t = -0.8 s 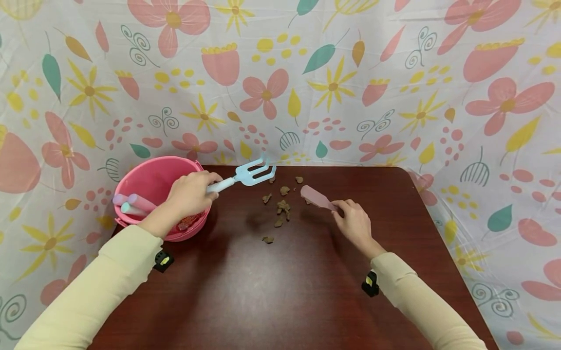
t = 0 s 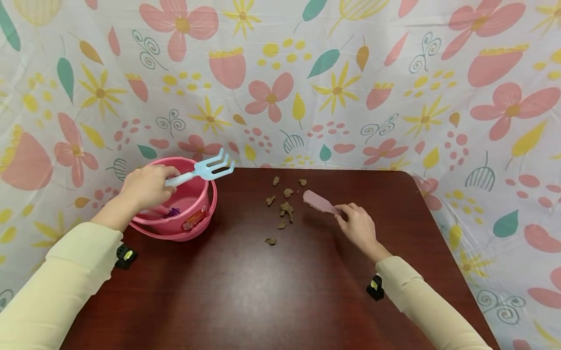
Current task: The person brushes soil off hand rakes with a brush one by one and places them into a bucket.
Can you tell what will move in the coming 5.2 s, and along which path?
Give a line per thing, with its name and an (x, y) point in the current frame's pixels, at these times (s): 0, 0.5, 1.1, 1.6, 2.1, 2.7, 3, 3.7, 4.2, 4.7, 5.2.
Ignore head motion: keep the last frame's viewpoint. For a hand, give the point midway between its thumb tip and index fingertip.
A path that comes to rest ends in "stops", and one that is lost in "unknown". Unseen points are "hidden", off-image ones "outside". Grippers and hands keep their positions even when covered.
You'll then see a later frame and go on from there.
light blue hand rake: (199, 171) (177, 173) (168, 177) (177, 187) (178, 191) (176, 205) stops
pink scrub brush: (325, 205) (327, 207) (326, 208) (325, 209) (326, 211) (327, 212) (328, 211) (330, 209) (330, 208) (334, 207) (337, 208)
left hand: (185, 184) (161, 183) (148, 185) (158, 187) (161, 191) (162, 189) (161, 180) (189, 178) (213, 180) (232, 186) (240, 189)
right hand: (344, 212) (347, 214) (346, 214) (345, 216) (345, 218) (347, 219) (347, 218) (349, 218) (349, 218) (355, 217) (358, 219)

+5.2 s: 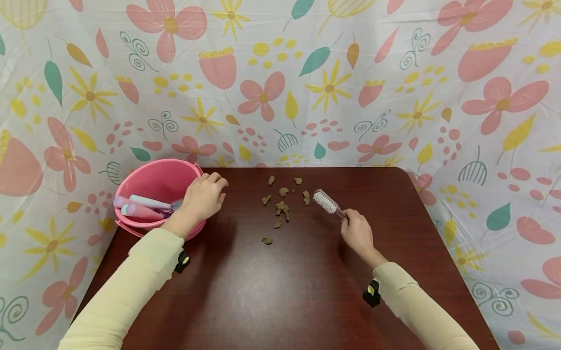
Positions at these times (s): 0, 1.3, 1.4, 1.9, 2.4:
pink scrub brush: (332, 206) (351, 210) stops
left hand: (234, 190) (251, 199) (252, 199) (257, 202) (259, 204)
right hand: (353, 217) (364, 219) stops

